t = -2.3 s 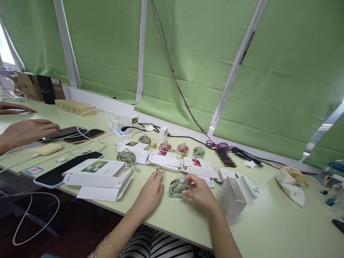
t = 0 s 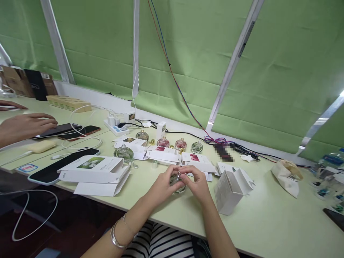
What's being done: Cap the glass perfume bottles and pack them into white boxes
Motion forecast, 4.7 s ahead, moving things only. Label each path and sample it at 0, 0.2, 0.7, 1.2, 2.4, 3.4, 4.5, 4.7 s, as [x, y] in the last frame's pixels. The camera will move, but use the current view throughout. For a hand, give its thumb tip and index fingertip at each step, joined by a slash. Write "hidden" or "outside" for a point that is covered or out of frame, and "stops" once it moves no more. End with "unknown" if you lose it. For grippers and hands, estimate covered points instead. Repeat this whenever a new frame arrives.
small clear bottle cap: [155, 164] [155, 164] [155, 164] [155, 164] [155, 164] [154, 164] [180, 165] [180, 166]
left hand: [183, 182]/[182, 171] [184, 182]/[182, 173] [183, 182]/[182, 173] [183, 182]/[182, 173] [183, 183]/[181, 174] [158, 171]/[162, 167] [171, 172]/[182, 167] [169, 172]/[181, 168]
right hand: [181, 175]/[180, 173] [180, 175]/[180, 174] [180, 176]/[178, 175] [180, 175]/[179, 176] [180, 175]/[179, 177] [175, 189]/[173, 175] [186, 179]/[182, 168] [187, 180]/[180, 170]

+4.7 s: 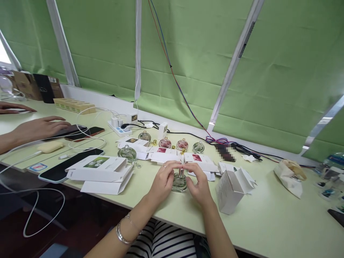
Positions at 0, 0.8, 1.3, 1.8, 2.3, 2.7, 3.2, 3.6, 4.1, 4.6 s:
round clear glass perfume bottle: [179, 183] [178, 180] [241, 171] [230, 171] [192, 180] hidden hidden hidden hidden hidden
small clear bottle cap: [182, 165] [179, 164] [275, 167] [245, 159] [198, 176] [197, 179] [196, 182] [196, 179] [196, 181] hidden
small white perfume box: [230, 191] [230, 191] [230, 191] [226, 185] [193, 189] stops
left hand: [171, 171]/[182, 167] [169, 173]/[178, 165] [182, 175]/[188, 166] [231, 207]/[213, 163] [194, 193]/[190, 167] [194, 189]/[188, 166] [192, 189]/[184, 174] [193, 188]/[183, 171] [193, 189]/[184, 172] [183, 181]/[183, 174]
right hand: [189, 178]/[182, 169] [178, 183]/[180, 168] [239, 174]/[294, 171] [230, 166]/[253, 162] [199, 185]/[200, 175] [199, 185]/[193, 189] [217, 189]/[219, 181] [209, 188]/[212, 182] [208, 188]/[210, 182] [207, 189]/[210, 186]

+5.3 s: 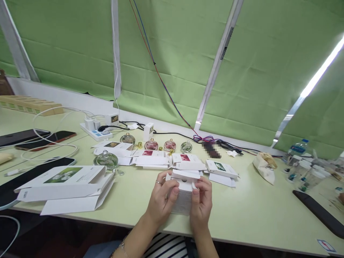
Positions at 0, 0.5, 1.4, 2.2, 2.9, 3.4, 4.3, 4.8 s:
small white perfume box: [183, 194] [183, 195] [182, 198] [181, 202] [181, 201] [183, 200] [167, 132] [159, 131]
left hand: [174, 188]/[178, 188] [178, 190]/[178, 185] [172, 191]/[176, 184] [168, 190]/[175, 189] [166, 189]/[174, 188] [171, 189]/[177, 189] [163, 133]/[177, 121] [165, 129]/[166, 126]
right hand: [195, 190]/[195, 186] [193, 190]/[191, 175] [196, 194]/[189, 187] [196, 193]/[188, 190] [196, 191]/[187, 193] [195, 206]/[198, 194] [200, 198]/[193, 193] [197, 194]/[189, 194]

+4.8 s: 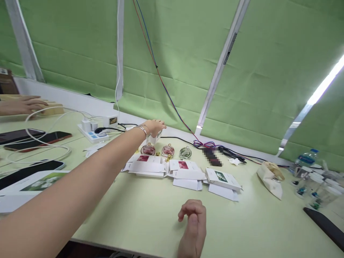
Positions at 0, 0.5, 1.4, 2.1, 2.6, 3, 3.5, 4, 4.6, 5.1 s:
white box with green flower picture: [40, 187] [40, 187] [40, 187] [40, 187] outside [5, 214] [126, 223] [163, 216] stops
right hand: [194, 212]/[184, 213] [194, 212]/[183, 213] [192, 211]/[180, 217] [157, 221]/[152, 228] [155, 221]/[151, 229] [157, 219]/[152, 227] [179, 198]/[175, 200] [187, 199]/[183, 195] [187, 201]/[182, 197] [182, 246]/[184, 192]

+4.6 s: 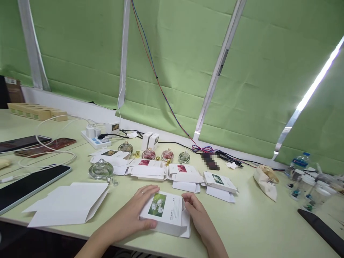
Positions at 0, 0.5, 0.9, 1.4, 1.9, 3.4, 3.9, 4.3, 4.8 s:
left hand: [155, 224]/[159, 190] [155, 223]/[159, 190] [155, 225]/[159, 190] [154, 224]/[159, 191] [154, 226]/[160, 193] [150, 232]/[160, 196] [149, 232]/[160, 196] [154, 231]/[161, 197] [153, 231]/[160, 196]
right hand: [186, 202]/[181, 199] [181, 243]/[183, 194] [182, 234]/[182, 197] [182, 229]/[180, 200] [183, 224]/[180, 200] [178, 207]/[182, 203] [178, 205]/[183, 204] [179, 206]/[181, 205] [180, 214]/[181, 205]

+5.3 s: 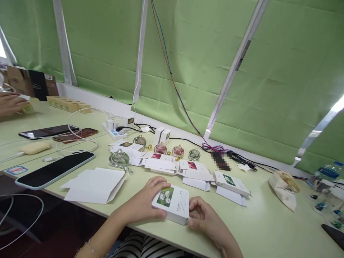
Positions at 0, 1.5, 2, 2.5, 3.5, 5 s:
white box with green flower picture: [171, 203] hidden [220, 212] [221, 212] [225, 211] [225, 211]
plain white cardboard insert: [95, 186] [95, 186] [104, 189] [110, 213] [168, 203] [167, 203]
left hand: [163, 217]/[171, 187] [166, 220]/[172, 192] [103, 209]/[123, 173] [86, 242]/[119, 196] [162, 221]/[168, 187] [163, 223]/[168, 188]

